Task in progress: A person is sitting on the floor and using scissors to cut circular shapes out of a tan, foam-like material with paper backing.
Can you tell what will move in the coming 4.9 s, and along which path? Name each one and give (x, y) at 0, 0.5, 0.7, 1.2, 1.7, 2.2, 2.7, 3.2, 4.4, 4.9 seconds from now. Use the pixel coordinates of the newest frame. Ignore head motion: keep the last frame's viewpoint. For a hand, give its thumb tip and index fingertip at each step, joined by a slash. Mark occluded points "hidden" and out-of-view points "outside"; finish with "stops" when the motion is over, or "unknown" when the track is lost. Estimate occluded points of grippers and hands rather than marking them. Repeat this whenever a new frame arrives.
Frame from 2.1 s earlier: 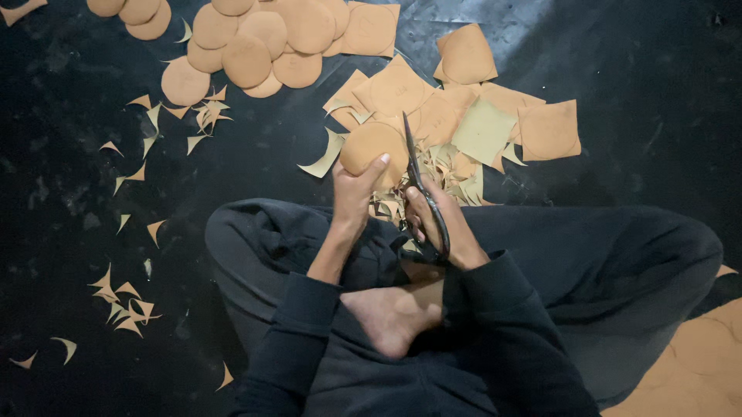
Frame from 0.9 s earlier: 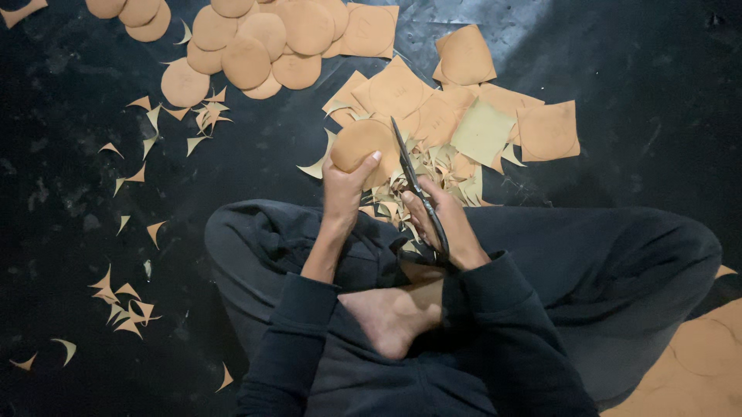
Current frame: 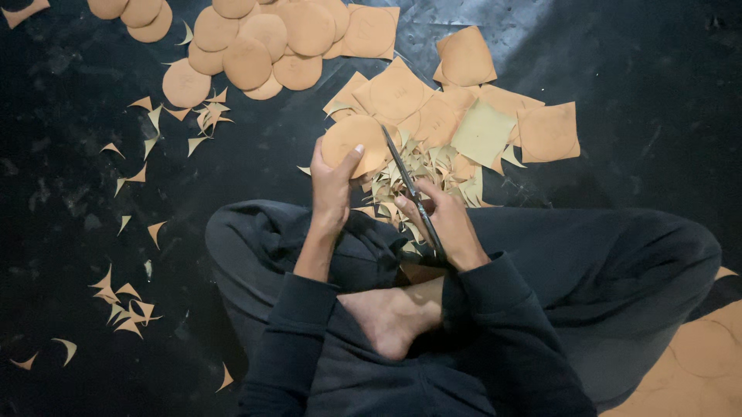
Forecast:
black scissors: (413, 192) (413, 192) (413, 192) (414, 191) (414, 191) (427, 184) (432, 184) (439, 179) (501, 280) (545, 330)
tan foam circle: (354, 146) (350, 143) (349, 141) (351, 142) (351, 143) (346, 144) (188, 49) stops
left hand: (361, 147)/(344, 134) (359, 149)/(340, 129) (354, 148)/(337, 128) (350, 148)/(337, 132) (357, 151)/(343, 131) (348, 152)/(333, 127) (354, 158)/(353, 146) (426, 224)/(418, 220) (461, 243)/(447, 242) (466, 381)/(437, 367)
right hand: (397, 197)/(404, 200) (399, 199)/(406, 202) (399, 200)/(406, 202) (400, 198)/(406, 200) (403, 197)/(407, 203) (412, 184)/(414, 190) (414, 185)/(416, 193) (422, 185)/(424, 186) (476, 284)/(463, 269) (521, 344)/(502, 314)

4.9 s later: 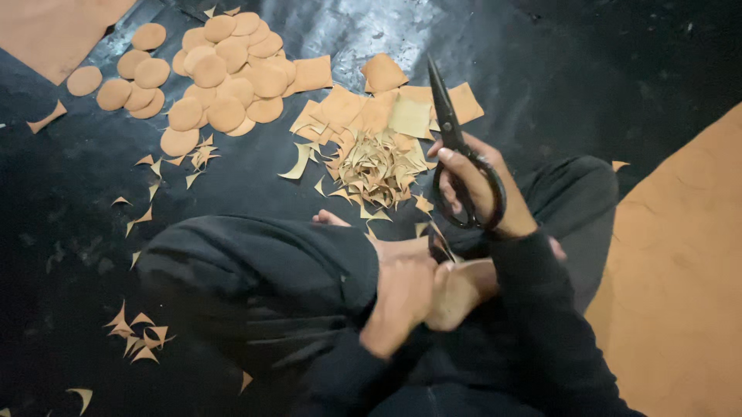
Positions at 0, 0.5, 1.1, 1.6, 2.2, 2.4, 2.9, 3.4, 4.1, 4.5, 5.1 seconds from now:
black scissors: (453, 141) (396, 128) (423, 157) (409, 126) (453, 147) (495, 138) (491, 142) (477, 147) (424, 165) (415, 171) (419, 171)
tan foam square: (461, 104) (461, 104) (461, 104) (461, 104) (461, 104) (461, 104) (479, 121) (424, 123) (364, 139) (375, 144) (379, 141)
left hand: (445, 250)/(426, 261) (428, 212)/(418, 220) (423, 214)/(428, 203) (378, 187)/(354, 160) (431, 121)/(434, 108) (478, 130)/(470, 99) (467, 131)/(464, 105) (429, 136)/(420, 129) (374, 140)/(361, 136) (386, 145)/(378, 144) (395, 150)/(380, 141)
right hand: (441, 150)/(432, 150) (385, 133)/(383, 136) (414, 161)/(411, 166) (398, 133)/(396, 137) (454, 130)/(450, 126) (481, 139)/(477, 138) (478, 146)/(474, 145) (463, 149)/(459, 148) (412, 169)/(406, 163) (404, 178)/(398, 177) (410, 179)/(404, 174)

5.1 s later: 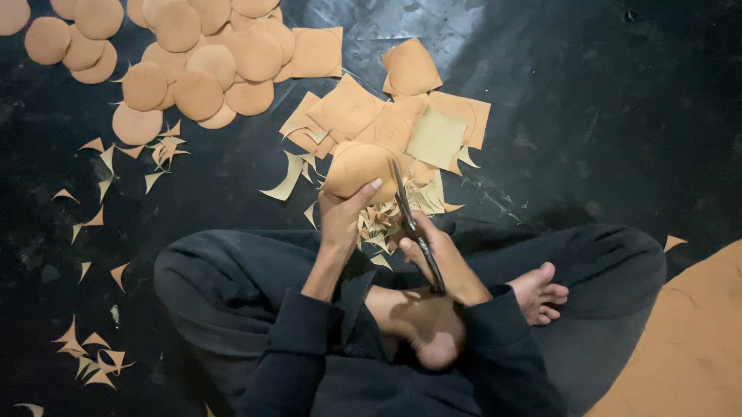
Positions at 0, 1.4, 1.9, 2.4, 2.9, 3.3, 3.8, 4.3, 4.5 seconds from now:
tan foam square: (364, 174) (385, 171) (382, 172) (380, 170) (375, 171) (370, 170) (356, 170) (347, 176) (340, 176)
left hand: (385, 182)/(367, 163) (403, 198)/(383, 165) (396, 193)/(383, 166) (391, 186)/(374, 153) (370, 182)/(360, 166) (364, 179)/(355, 164) (349, 167)/(338, 152) (350, 166)/(341, 153) (348, 160)/(339, 148)
right hand: (399, 238)/(392, 221) (414, 223)/(404, 231) (412, 227)/(406, 227) (410, 228)/(407, 228) (410, 226)/(409, 226) (409, 226)/(409, 229) (405, 226)/(407, 231) stops

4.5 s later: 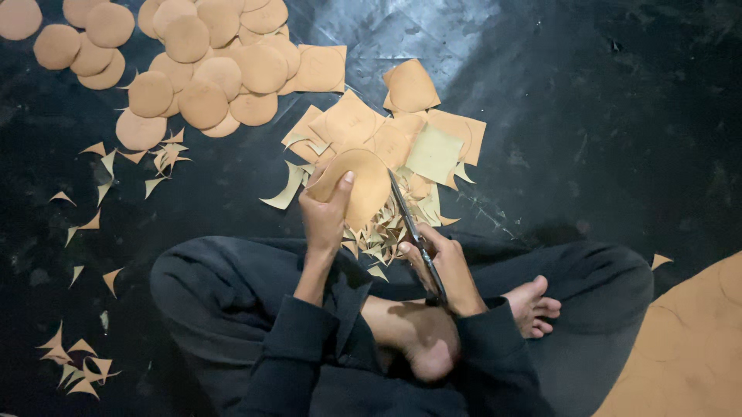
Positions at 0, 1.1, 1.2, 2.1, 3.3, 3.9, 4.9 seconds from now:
tan foam square: (351, 186) (355, 199) (358, 201) (355, 200) (357, 203) (356, 203) (363, 203)
left hand: (351, 173)/(343, 161) (360, 188)/(350, 170) (365, 194)/(356, 175) (358, 189)/(348, 164) (357, 192)/(354, 168) (355, 190)/(353, 166) (360, 196)/(355, 168)

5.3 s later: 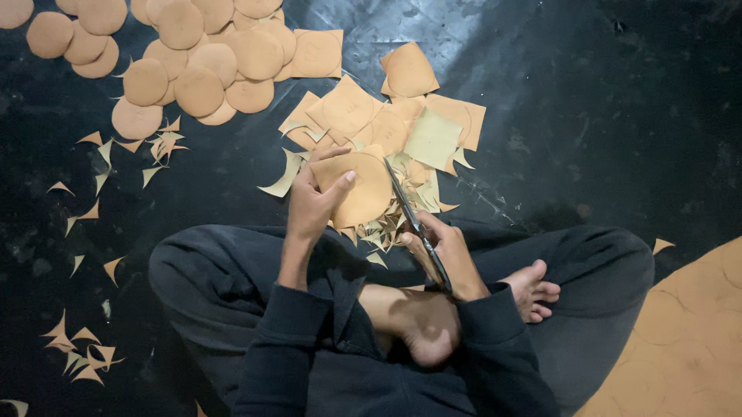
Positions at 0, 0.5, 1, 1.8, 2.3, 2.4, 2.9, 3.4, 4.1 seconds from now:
tan foam square: (354, 186) (356, 171) (376, 183) (369, 178) (358, 173) (354, 169) (369, 172) (364, 173) (346, 173)
left hand: (352, 175)/(344, 147) (363, 177)/(351, 160) (390, 194)/(371, 175) (373, 184)/(360, 167) (356, 175)/(342, 161) (348, 171)/(335, 157) (355, 175)/(346, 162) (344, 172)/(339, 162) (329, 163)/(321, 150)

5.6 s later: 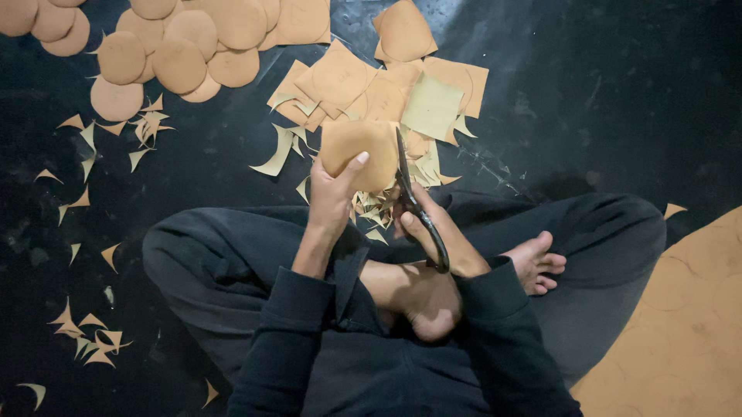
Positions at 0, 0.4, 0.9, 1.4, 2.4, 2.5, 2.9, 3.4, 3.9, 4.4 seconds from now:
tan foam square: (359, 155) (369, 158) (372, 157) (369, 154) (350, 145) (348, 144) (360, 151) (360, 149) (350, 145) (365, 153)
left hand: (365, 155)/(349, 137) (376, 160)/(361, 140) (383, 164)/(367, 145) (370, 160)/(356, 139) (349, 151)/(329, 130) (346, 149)/(326, 127) (359, 154)/(341, 127) (356, 154)/(336, 126) (343, 150)/(319, 124) (359, 158)/(337, 129)
right hand: (395, 215)/(391, 194) (406, 204)/(393, 199) (413, 198)/(399, 202) (407, 200)/(406, 203) (401, 204)/(403, 206) (400, 207)/(400, 205) (407, 205)/(404, 206) (405, 201)/(406, 205) (401, 208)/(404, 211) (408, 201)/(405, 211)

